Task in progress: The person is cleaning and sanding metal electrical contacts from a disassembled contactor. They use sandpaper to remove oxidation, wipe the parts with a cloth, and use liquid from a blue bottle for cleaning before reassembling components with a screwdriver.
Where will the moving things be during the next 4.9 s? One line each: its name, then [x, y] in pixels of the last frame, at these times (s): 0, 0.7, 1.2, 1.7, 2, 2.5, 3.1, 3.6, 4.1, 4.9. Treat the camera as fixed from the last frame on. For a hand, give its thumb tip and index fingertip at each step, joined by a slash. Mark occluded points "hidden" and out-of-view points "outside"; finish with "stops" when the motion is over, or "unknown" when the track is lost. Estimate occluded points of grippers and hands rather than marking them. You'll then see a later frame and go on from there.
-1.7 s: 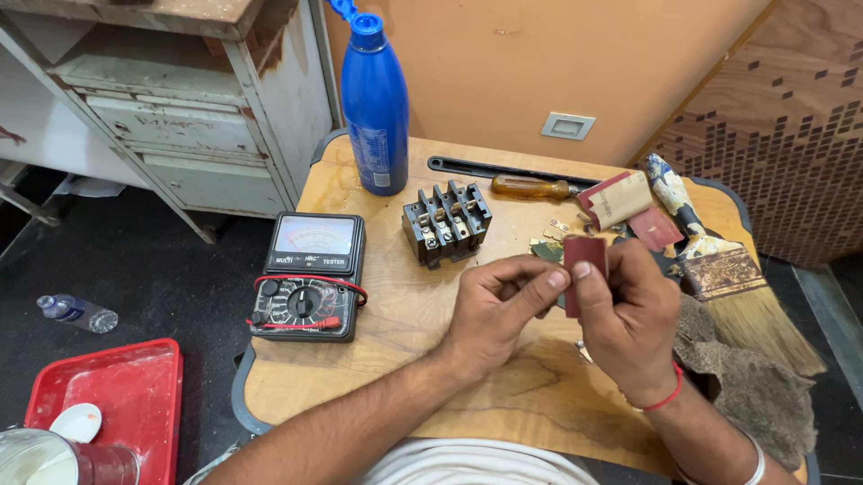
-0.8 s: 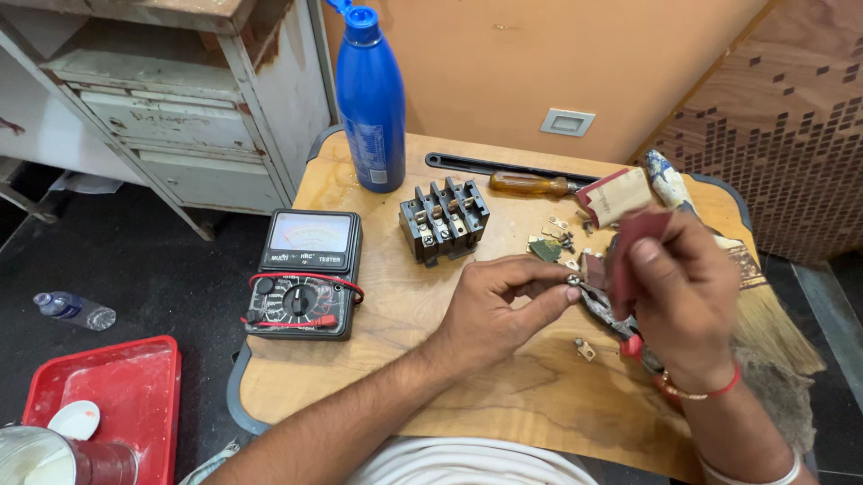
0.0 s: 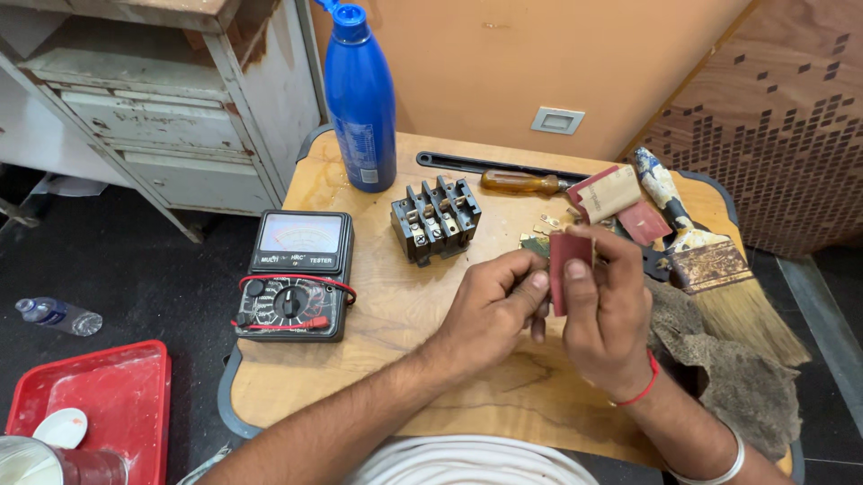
folded red sandpaper piece: [569, 264] [573, 252] [581, 266] [592, 259] [593, 248] [583, 243] [594, 247] [578, 268] [574, 257] [585, 264]
left hand: [549, 277]/[552, 300] [552, 272]/[551, 296] [555, 266]/[548, 282] [555, 263]/[547, 278] [568, 274]/[553, 272] [560, 295]/[556, 277] [559, 299]/[563, 277] [536, 298]/[551, 276] [544, 286]/[542, 295] [555, 262]/[548, 281]
right hand: [581, 255]/[585, 222] [579, 254]/[583, 227] [575, 268]/[559, 261] [588, 262]/[571, 251] [590, 253]/[582, 225] [587, 246]/[571, 226] [597, 247]/[585, 224] [583, 251]/[571, 230] [581, 263]/[576, 235] [588, 262]/[587, 233]

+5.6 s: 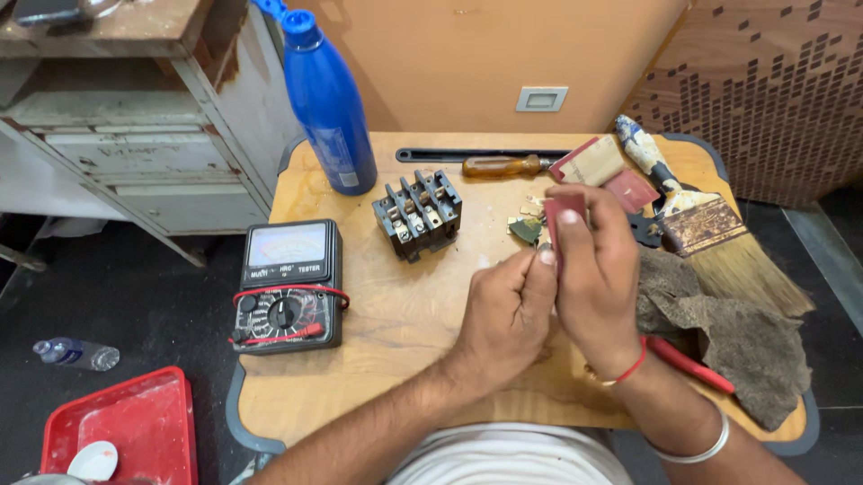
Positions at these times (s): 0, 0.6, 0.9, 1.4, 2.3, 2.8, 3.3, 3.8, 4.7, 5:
folded red sandpaper piece: [562, 222] [548, 234] [540, 236] [561, 259] [551, 245] [546, 264] [548, 271] [551, 275] [551, 254] [552, 250]
left hand: [546, 251]/[541, 280] [533, 252]/[537, 290] [542, 267]/[538, 283] [543, 269]/[544, 273] [536, 276]/[540, 271] [535, 271]/[539, 273] [537, 271]/[544, 267] [541, 271]/[542, 270] [543, 280]/[546, 277] [542, 279]/[542, 276]
right hand: [566, 220]/[553, 205] [567, 224]/[551, 207] [562, 226]/[546, 218] [572, 252]/[554, 236] [565, 236]/[555, 219] [569, 239]/[566, 219] [569, 248]/[570, 227] [575, 246]/[575, 231] [567, 244]/[574, 226] [568, 248]/[576, 226]

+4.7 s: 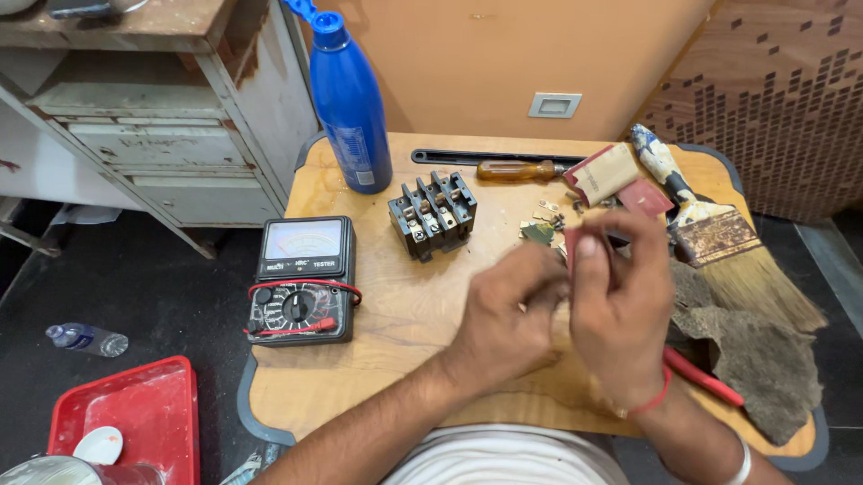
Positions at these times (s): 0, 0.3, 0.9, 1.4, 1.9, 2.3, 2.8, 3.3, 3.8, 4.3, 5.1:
folded red sandpaper piece: [577, 253] [579, 249] [579, 274] [580, 274] [585, 264] [547, 310] stops
small metal contact screw: hidden hidden [562, 280] [567, 282] [569, 275] [578, 268] [616, 270] [658, 273] hidden hidden hidden
grey-brown cloth rag: [752, 353] [752, 353] [752, 353] [752, 353] [752, 353] [702, 316] [672, 286] [701, 294] [697, 304] [690, 280] [651, 236]
left hand: [558, 282]/[562, 278] [556, 280]/[558, 277] [561, 272]/[554, 274] [560, 279]/[556, 277] [564, 278]/[567, 267] [572, 277]/[572, 261] [622, 289]/[647, 273] [639, 283]/[637, 272] [674, 326]/[704, 303] [752, 460]/[783, 448] [707, 360]/[705, 343]
right hand: [583, 247]/[591, 228] [584, 250]/[592, 229] [599, 247]/[594, 222] [596, 245]/[592, 223] [587, 245]/[586, 217] [669, 312]/[682, 278] [659, 286]/[662, 259] [693, 251]/[672, 227] [717, 241]/[687, 254] [698, 226]/[694, 233] [665, 269]/[653, 246]

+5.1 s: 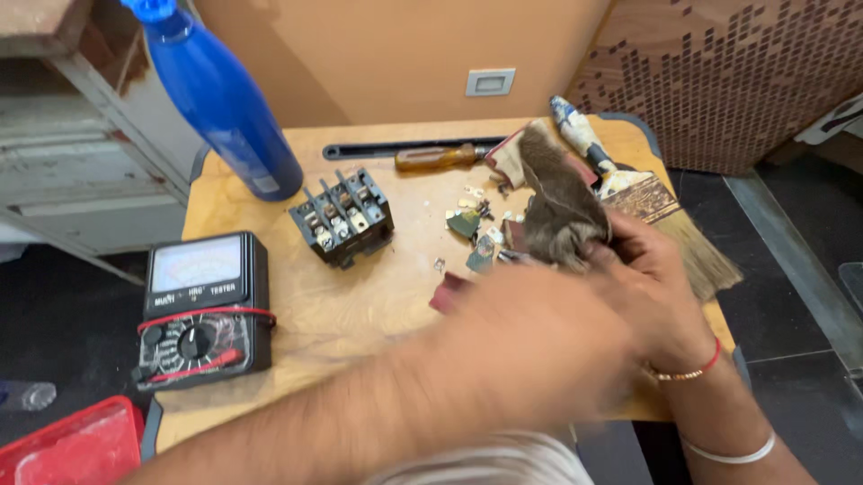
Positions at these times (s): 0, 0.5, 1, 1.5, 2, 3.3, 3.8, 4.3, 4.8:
small metal contact screw: hidden hidden hidden [566, 242] [501, 208] hidden hidden [493, 261] [481, 267]
grey-brown cloth rag: [560, 216] [601, 270] [599, 277] [623, 251] [656, 261] [615, 342] stops
small metal washer: [440, 265] [440, 265] [440, 265] [440, 265] [440, 265] [440, 265] [451, 265] [468, 264] [476, 268]
left hand: [620, 346]/[618, 327] [569, 251]/[565, 228] [573, 261]/[576, 238] [554, 256]/[557, 253] [484, 214]/[495, 225] [427, 280]/[434, 259] [445, 257]/[443, 250] [449, 296]/[455, 275] [460, 279]/[457, 264]
right hand: [587, 244]/[573, 220] [596, 241]/[583, 233] [600, 253]/[587, 225] [641, 216]/[635, 212] [645, 233]/[667, 210] [586, 156]/[583, 144] [555, 193]/[554, 168] [511, 272]/[509, 241] [499, 276]/[505, 266]

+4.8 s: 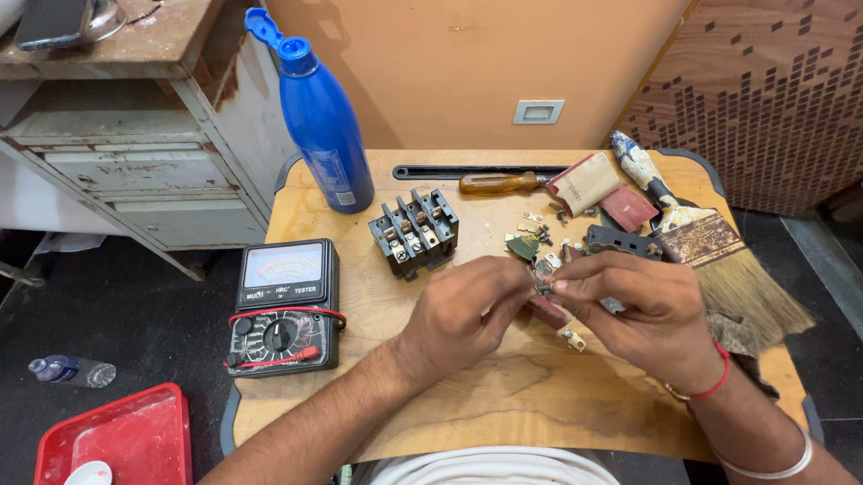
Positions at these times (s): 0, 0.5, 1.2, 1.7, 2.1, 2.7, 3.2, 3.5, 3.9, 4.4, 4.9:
small metal contact screw: [545, 287] [543, 281] [533, 279] [402, 202] [342, 167] [447, 197] [521, 239] [521, 240] [520, 240] [514, 238] [480, 234]
blue flip-top bottle: [325, 133] [325, 133] [325, 133] [325, 133] [310, 104] [559, 132] [614, 217] [619, 212] [624, 204] [594, 178] [377, 85]
left hand: [525, 296]/[525, 282] [533, 290]/[543, 278] [529, 283]/[541, 279] [397, 215]/[398, 199] [340, 180]/[347, 169] [432, 208]/[448, 202] [514, 251]/[520, 234] [516, 251]/[522, 237] [513, 251]/[520, 238] [501, 246]/[519, 238] [468, 236]/[485, 250]
right hand: [560, 297]/[567, 288] [555, 291]/[560, 284] [544, 293]/[543, 287] [407, 154]/[419, 44] [305, 160]/[318, 56] [541, 170]/[554, 72] [578, 258]/[568, 197] [590, 247]/[562, 197] [599, 247]/[544, 194] [575, 233]/[567, 133] [360, 119]/[368, 14]

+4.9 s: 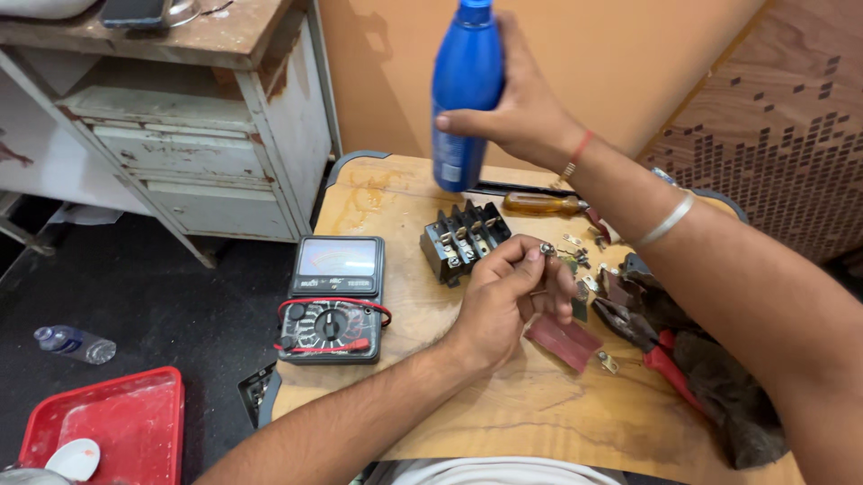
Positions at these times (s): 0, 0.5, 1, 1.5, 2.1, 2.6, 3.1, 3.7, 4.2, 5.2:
small metal contact screw: [546, 249] [533, 231] [568, 235] [597, 235] [583, 261] [622, 245] [611, 247] [597, 265] hidden hidden
grey-brown cloth rag: [721, 384] [721, 384] [721, 384] [721, 384] [721, 384] [721, 384] [721, 384] [765, 408] [665, 262] [660, 263]
blue flip-top bottle: [465, 97] [409, 122] stops
left hand: [534, 249]/[549, 265] [522, 241]/[537, 232] [559, 249]/[562, 232] [553, 283]/[584, 227] [550, 277]/[596, 265] [556, 257]/[580, 224] [610, 262]/[608, 247] [596, 270]/[587, 260] [608, 278]/[614, 283] [611, 301]/[617, 298]
right hand: [443, 126]/[473, 31] [401, 151]/[403, 58] [585, 265]/[589, 235] [604, 245]/[614, 227] [592, 259]/[582, 252] [638, 244]/[620, 237] [619, 239]/[621, 236] [753, 379]/[761, 358] [634, 234]/[630, 248] [626, 248]/[639, 254]

